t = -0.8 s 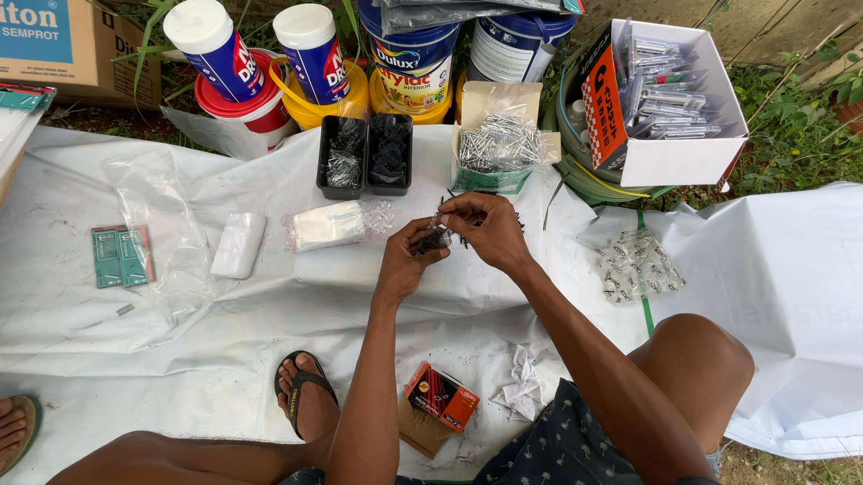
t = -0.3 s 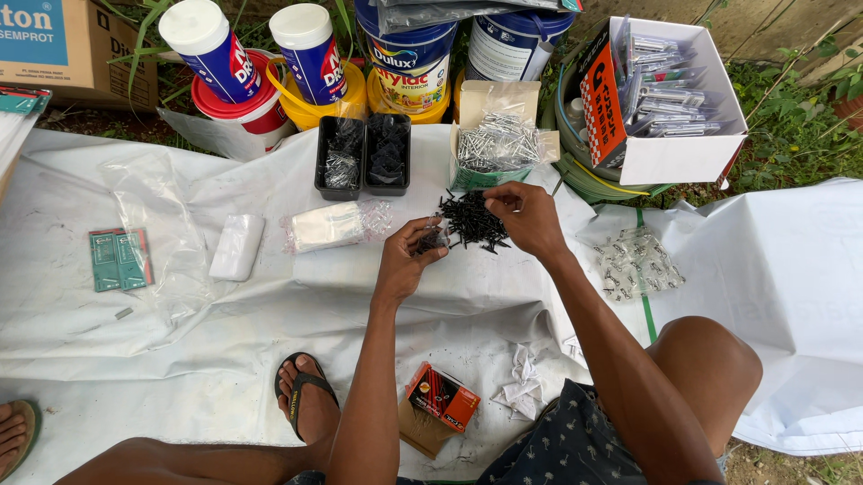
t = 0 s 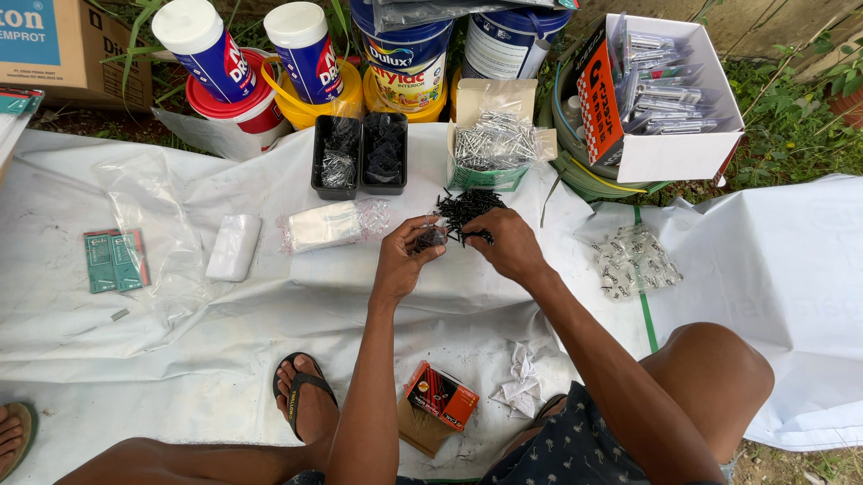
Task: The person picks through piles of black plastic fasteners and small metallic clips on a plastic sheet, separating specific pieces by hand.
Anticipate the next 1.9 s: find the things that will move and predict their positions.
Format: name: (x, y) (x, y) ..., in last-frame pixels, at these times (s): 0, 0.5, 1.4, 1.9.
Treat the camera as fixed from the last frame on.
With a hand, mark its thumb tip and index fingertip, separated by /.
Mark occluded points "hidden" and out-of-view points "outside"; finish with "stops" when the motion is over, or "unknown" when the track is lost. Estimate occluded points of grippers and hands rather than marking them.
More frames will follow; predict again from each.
right hand: (471, 238)/(462, 228) (456, 229)/(452, 225) (490, 256)/(489, 247) (492, 250)/(491, 246)

